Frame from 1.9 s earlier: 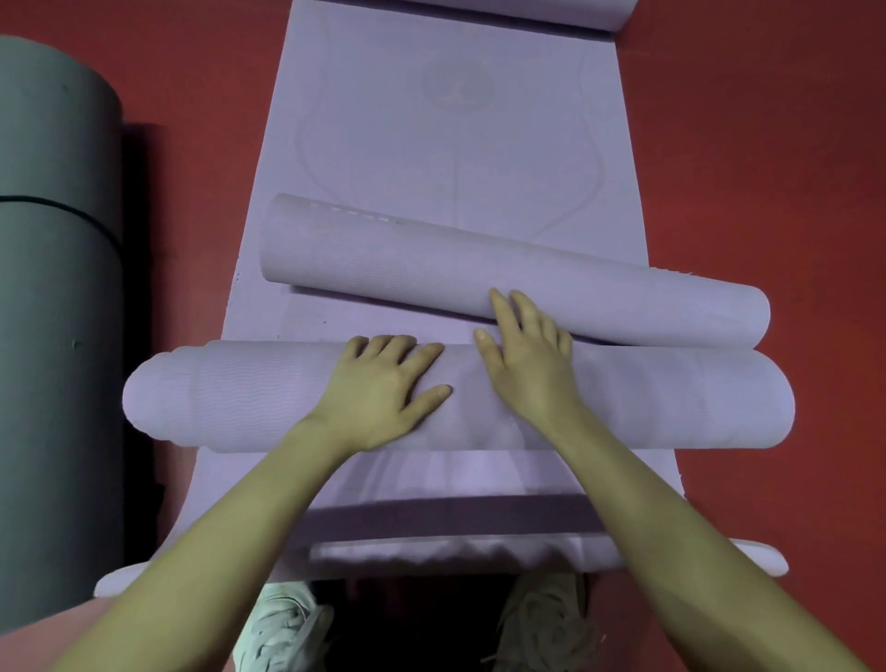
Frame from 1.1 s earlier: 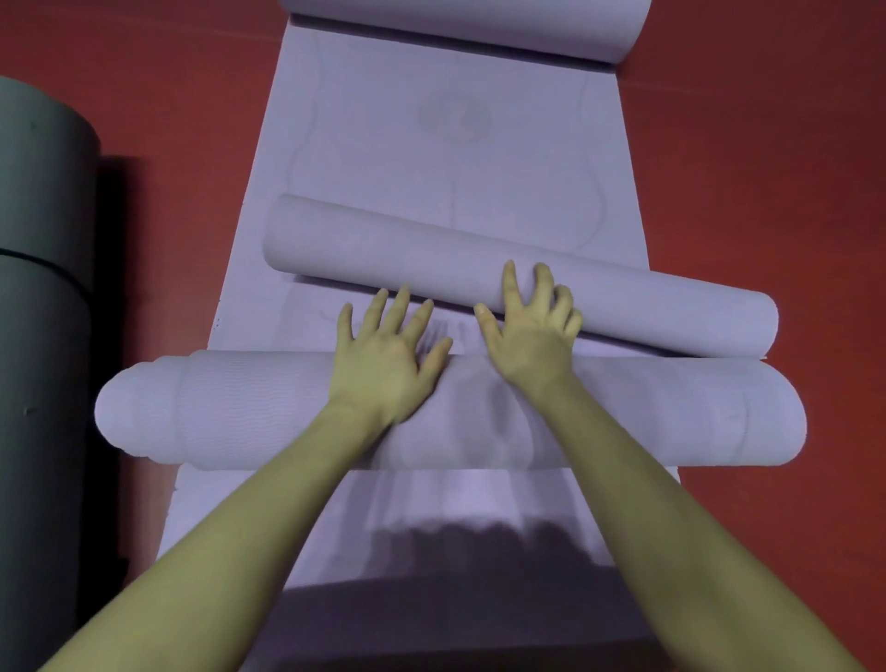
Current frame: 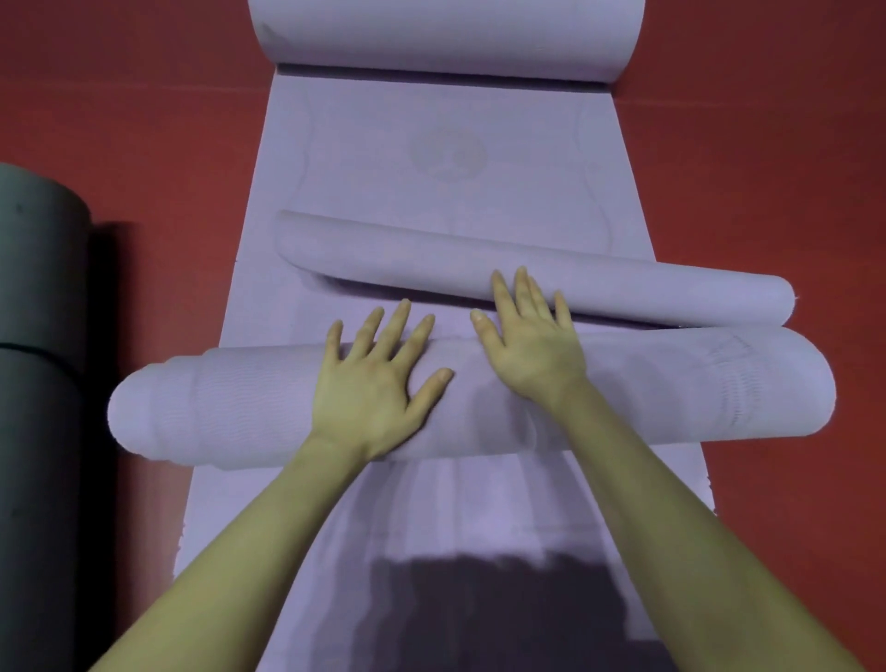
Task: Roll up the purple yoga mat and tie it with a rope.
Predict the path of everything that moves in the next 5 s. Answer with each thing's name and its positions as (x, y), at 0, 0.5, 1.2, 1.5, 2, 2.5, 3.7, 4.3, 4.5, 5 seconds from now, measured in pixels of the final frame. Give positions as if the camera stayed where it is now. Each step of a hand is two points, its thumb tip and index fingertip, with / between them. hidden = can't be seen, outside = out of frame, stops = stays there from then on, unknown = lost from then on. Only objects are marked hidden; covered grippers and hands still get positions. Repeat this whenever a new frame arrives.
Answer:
purple yoga mat: (468, 396) (464, 365) (467, 419) (470, 524) (474, 517) (478, 532) (473, 534) (461, 484) (464, 467) (459, 415)
left hand: (441, 370)/(421, 326) (445, 353)/(432, 311) (451, 483)/(424, 375) (440, 604)/(427, 466) (447, 585)/(435, 461) (461, 539)/(450, 479) (479, 542)/(460, 482) (464, 420)/(443, 349) (448, 426)/(426, 379) (447, 368)/(426, 322)
right hand: (476, 311)/(500, 269) (479, 433)/(497, 316) (500, 501)/(502, 380) (506, 624)/(510, 476) (494, 446)/(500, 402) (503, 467)/(513, 415) (505, 420)/(554, 373) (512, 454)/(538, 394) (507, 408)/(530, 364) (507, 414)/(538, 365)

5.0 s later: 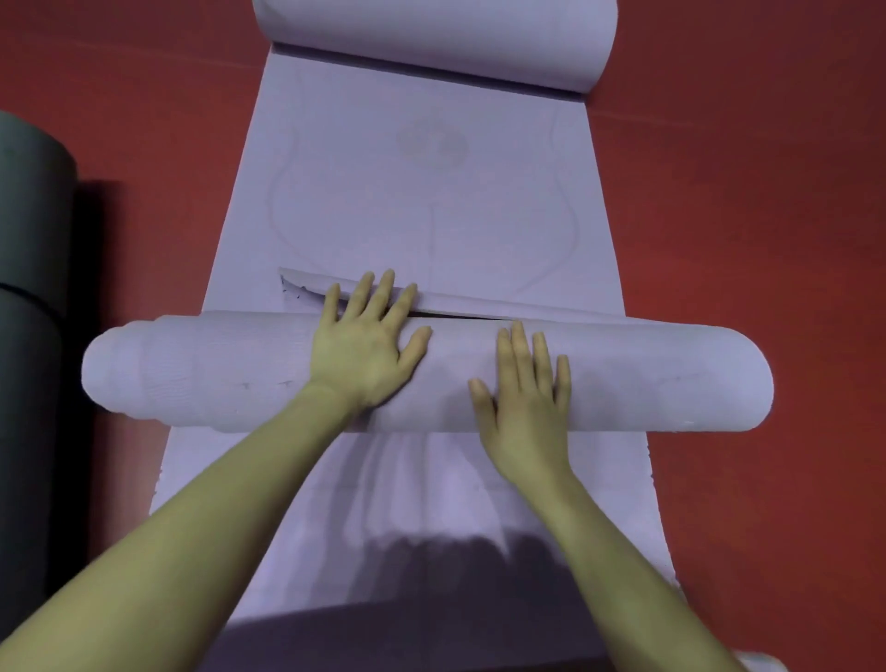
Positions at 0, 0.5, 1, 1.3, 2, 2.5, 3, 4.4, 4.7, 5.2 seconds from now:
purple yoga mat: (432, 376) (436, 335) (434, 310) (434, 329) (418, 448) (415, 378) (412, 389) (399, 517) (381, 535) (387, 523)
left hand: (424, 330)/(406, 292) (430, 345)/(404, 290) (420, 369)/(406, 265) (413, 379)/(402, 284) (378, 492)/(381, 400) (362, 467)/(358, 328) (369, 452)/(352, 349) outside outside outside
right hand: (476, 374)/(506, 335) (462, 339)/(496, 295) (471, 378)/(486, 269) (469, 396)/(485, 294) (448, 494)/(464, 395) (433, 452)/(459, 338) (440, 460)/(453, 354) (133, 561)/(135, 489) (112, 570)/(121, 489) (140, 572)/(129, 473)

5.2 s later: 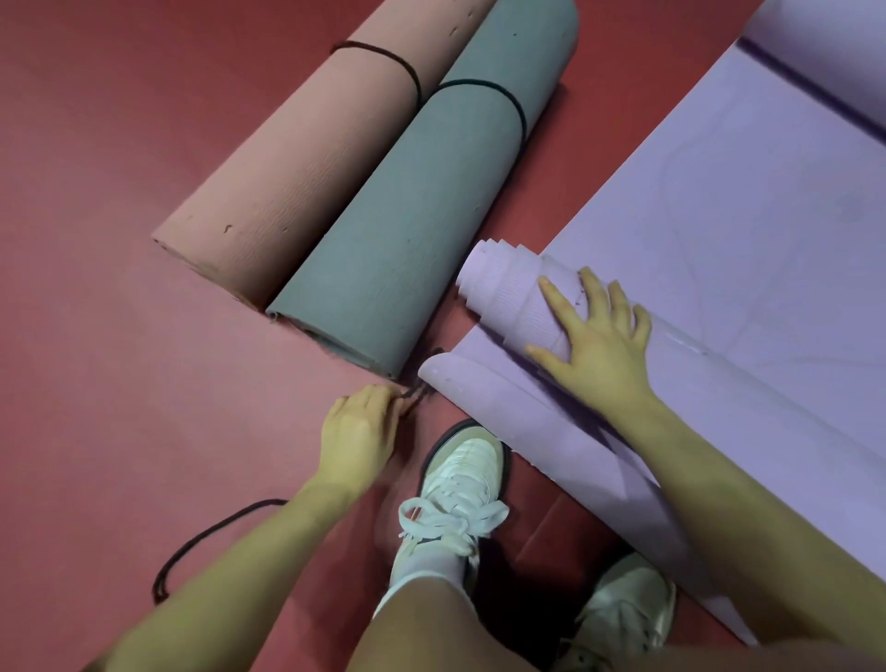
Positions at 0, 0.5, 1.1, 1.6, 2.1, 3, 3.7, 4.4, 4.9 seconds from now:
purple yoga mat: (741, 430) (762, 433) outside hidden hidden hidden hidden hidden hidden
black rope loop: (413, 391) (509, 285) (549, 193) outside hidden hidden hidden hidden hidden
left hand: (393, 401)/(393, 405) (475, 264)/(501, 246) (655, 246)/(591, 186) unknown
right hand: (528, 341)/(548, 281) (555, 365)/(607, 260) (680, 310)/(815, 183) unknown

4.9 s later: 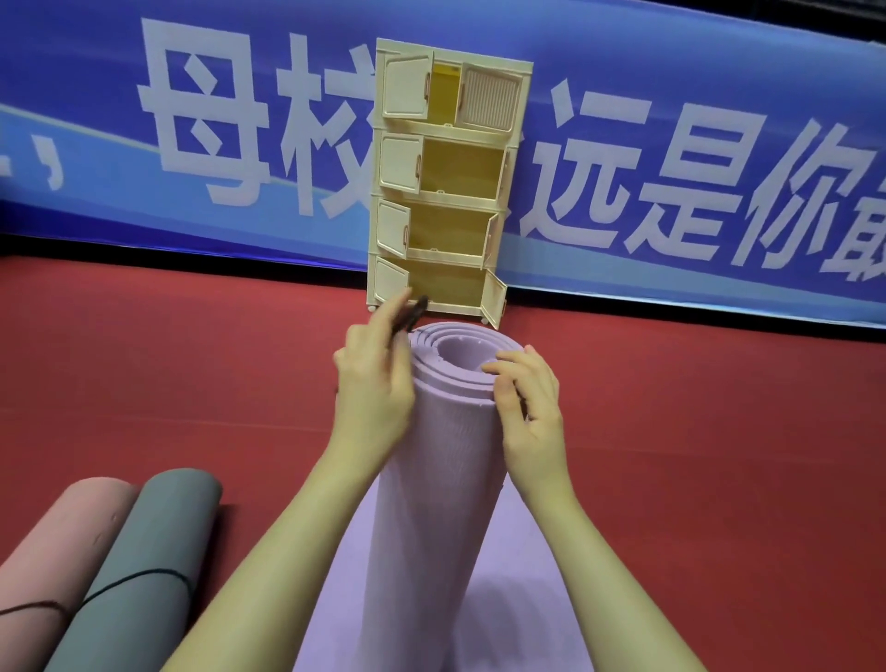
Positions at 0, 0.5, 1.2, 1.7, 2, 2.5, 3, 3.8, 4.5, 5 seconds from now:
purple yoga mat: (435, 499) (445, 522) (437, 518) stops
black rope loop: (411, 313) (473, 369) (447, 427) (452, 439) (463, 437) (466, 463) (475, 473) (467, 531) (442, 512) (421, 580)
left hand: (400, 334)/(410, 282) (456, 393)/(471, 371) (385, 360)/(394, 367) (392, 353)/(400, 354) (364, 353)/(371, 358) (393, 347)/(391, 356) (432, 362)/(415, 359) (369, 328)/(372, 342) (362, 412)/(359, 426) (347, 504)/(353, 511)
right hand: (501, 374)/(481, 368) (503, 364)/(488, 365) (502, 394)/(532, 393) (519, 403)/(524, 406) (559, 393)/(562, 395) (550, 383)/(546, 386) (554, 383)/(549, 384) (556, 365)/(551, 370) (531, 461)/(532, 455) (507, 538)/(504, 535)

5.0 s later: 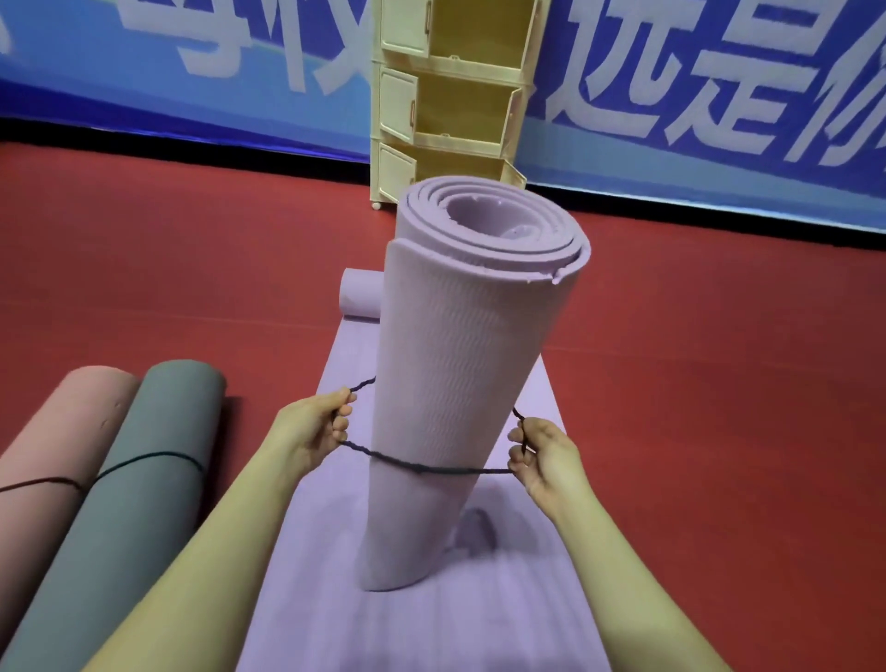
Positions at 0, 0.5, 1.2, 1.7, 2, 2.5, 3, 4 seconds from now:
purple yoga mat: (446, 405) (446, 405) (407, 358) (411, 338) (407, 402) (413, 468) (384, 463) outside
black rope loop: (429, 468) (408, 476) (413, 405) (421, 351) (423, 390) (427, 452) (405, 437) (1, 443)
left hand: (349, 393)/(356, 401) (346, 405)/(357, 408) (426, 437)/(366, 364) (430, 425)/(380, 346) (420, 470)/(384, 390) (426, 521)/(392, 468) (412, 519)/(373, 454) (40, 542)/outside
right hand: (521, 431)/(519, 428) (478, 439)/(473, 430) (445, 417)/(472, 374) (447, 396)/(478, 357) (441, 451)/(470, 415) (438, 502)/(450, 472) (421, 488)/(435, 456) (59, 509)/(63, 459)

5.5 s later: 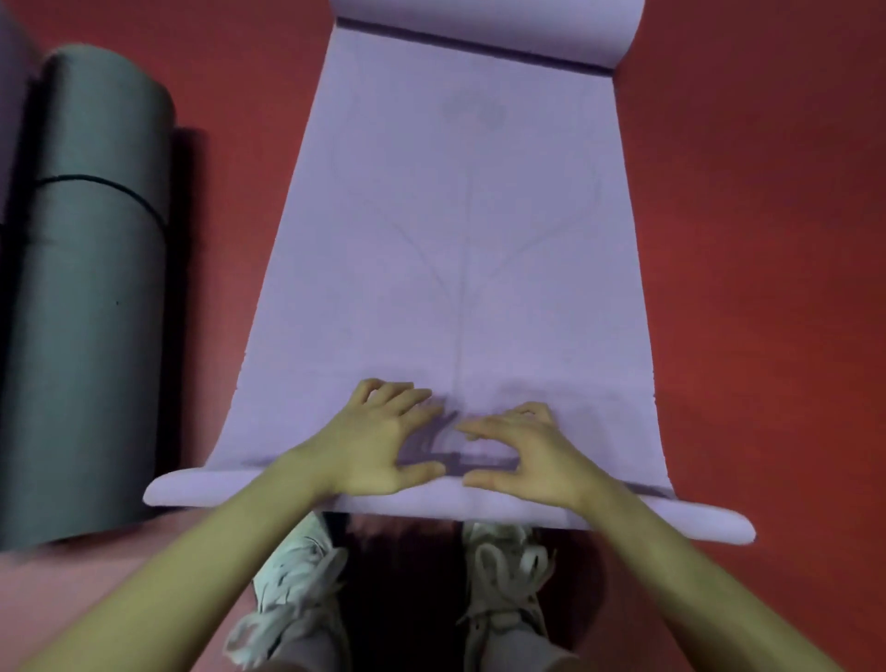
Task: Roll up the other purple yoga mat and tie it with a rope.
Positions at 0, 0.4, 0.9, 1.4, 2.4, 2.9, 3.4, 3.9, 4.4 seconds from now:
left hand: (435, 465)/(428, 413) (432, 417)/(414, 394) (430, 446)/(403, 404) (436, 450)/(438, 412) (425, 478)/(424, 442) (426, 487)/(437, 441) (428, 498)/(442, 457) (429, 480)/(431, 443) (430, 477)/(429, 446)
right hand: (462, 477)/(449, 423) (463, 456)/(468, 416) (475, 452)/(476, 414) (482, 458)/(483, 428) (470, 490)/(469, 448) (473, 490)/(468, 453) (481, 497)/(471, 461) (474, 496)/(467, 457) (468, 488)/(463, 447)

